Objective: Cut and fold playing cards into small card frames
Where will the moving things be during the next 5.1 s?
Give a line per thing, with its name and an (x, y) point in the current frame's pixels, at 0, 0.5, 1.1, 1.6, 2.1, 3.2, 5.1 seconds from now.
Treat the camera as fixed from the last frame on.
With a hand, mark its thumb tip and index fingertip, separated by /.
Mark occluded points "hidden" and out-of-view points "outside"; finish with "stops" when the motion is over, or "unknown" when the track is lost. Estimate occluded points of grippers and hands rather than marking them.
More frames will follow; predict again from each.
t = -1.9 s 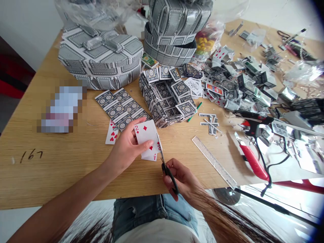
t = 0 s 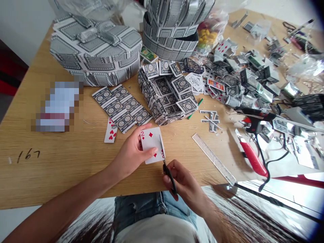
black-handled scissors: (167, 169) (167, 169) (167, 169) (167, 166) (168, 164) (206, 142) (216, 143)
two of diamonds card: (152, 144) (154, 148) (155, 150) (156, 152) (157, 155) (157, 150) (154, 147)
left hand: (159, 148)/(151, 125) (161, 151)/(153, 128) (161, 153)/(153, 131) (162, 157)/(155, 133) (162, 159)/(156, 136) (156, 148)/(159, 134) (159, 170)/(176, 160)
right hand: (162, 175)/(169, 177) (164, 171)/(168, 175) (165, 170)/(167, 176) (165, 168)/(166, 175) (166, 166)/(167, 174) (211, 145)/(212, 144) (254, 150)/(242, 142)

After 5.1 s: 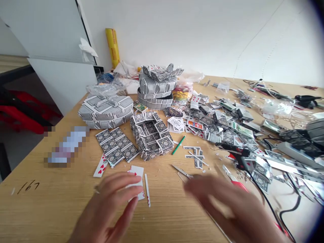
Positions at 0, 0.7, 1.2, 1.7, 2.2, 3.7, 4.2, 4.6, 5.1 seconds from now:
joker card: (177, 123) (177, 123) (192, 126) (159, 184) (147, 191) (168, 188) (168, 188) stops
clear plastic ruler: (205, 208) (205, 208) (205, 208) (205, 208) (205, 208) (205, 201) (202, 204) (192, 215) (185, 216)
left hand: (125, 200)/(135, 186) (135, 198)/(143, 187) (133, 196)/(141, 184) (138, 197)/(134, 188) (132, 196)/(140, 194) (162, 212)/(165, 193) (167, 220)/(169, 196) (172, 212)/(170, 193) (177, 203)/(176, 188)
right hand: (200, 180)/(192, 174) (182, 133)/(175, 128) (188, 124)/(184, 123) (173, 208)/(158, 201) (167, 196)/(155, 193) (206, 208)/(209, 195) (215, 216)/(209, 207) (203, 231)/(193, 211) (190, 227)/(183, 207)

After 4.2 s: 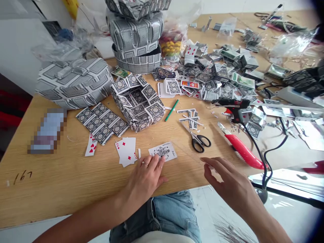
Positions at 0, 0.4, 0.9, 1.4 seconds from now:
clear plastic ruler: (195, 159) (185, 170) (179, 173) (180, 176)
left hand: (164, 177)/(164, 159) (168, 171)/(165, 156) (171, 163)/(170, 151) (167, 162)/(170, 151)
right hand: (207, 167)/(201, 161) (196, 180)/(187, 166) (184, 178)/(177, 165) (177, 175)/(171, 159)

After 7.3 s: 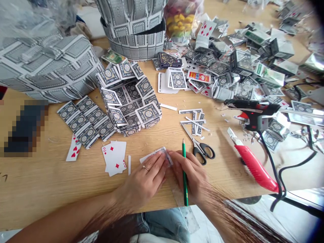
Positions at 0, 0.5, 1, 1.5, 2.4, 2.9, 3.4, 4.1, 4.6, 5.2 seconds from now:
green pencil: (185, 173) (176, 173) (190, 173) (201, 159) (197, 158) (196, 158) (197, 159) (198, 160) (196, 159) (202, 163)
right hand: (176, 166)/(169, 153) (173, 167)/(163, 154) (180, 162)/(173, 146) (173, 150)/(176, 152) (172, 151)/(175, 154) (171, 151)/(175, 154) (171, 151)/(175, 154) (172, 151)/(176, 155) (172, 152)/(175, 155) (179, 150)/(179, 150)

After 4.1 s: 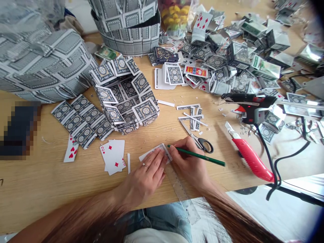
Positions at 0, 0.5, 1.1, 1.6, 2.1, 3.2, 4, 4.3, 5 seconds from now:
clear plastic ruler: (179, 184) (179, 184) (179, 184) (179, 184) (180, 175) (177, 155) stops
green pencil: (196, 155) (194, 154) (200, 158) (205, 123) (203, 128) stops
left hand: (164, 172)/(167, 156) (164, 172)/(166, 156) (163, 173)/(166, 156) (161, 173)/(166, 158) (145, 173)/(154, 161) (139, 171)/(152, 161) (142, 173)/(152, 161) (144, 173)/(153, 161) (144, 173)/(154, 158)
right hand: (170, 148)/(175, 151) (170, 148)/(174, 151) (177, 146)/(178, 146) (211, 129)/(209, 116) (187, 187)/(176, 172) (180, 172)/(167, 157) (183, 170)/(170, 156) stops

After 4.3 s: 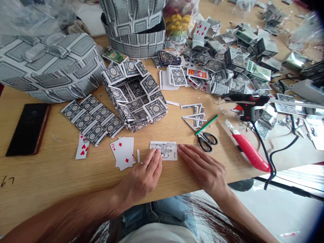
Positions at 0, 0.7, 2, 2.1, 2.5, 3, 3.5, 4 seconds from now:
right hand: (191, 164)/(180, 151) (191, 164)/(180, 151) (190, 165)/(180, 151) (191, 165)/(180, 151) (191, 165)/(180, 150) (193, 155)/(188, 144) (191, 157)/(184, 146) (191, 156)/(184, 146)

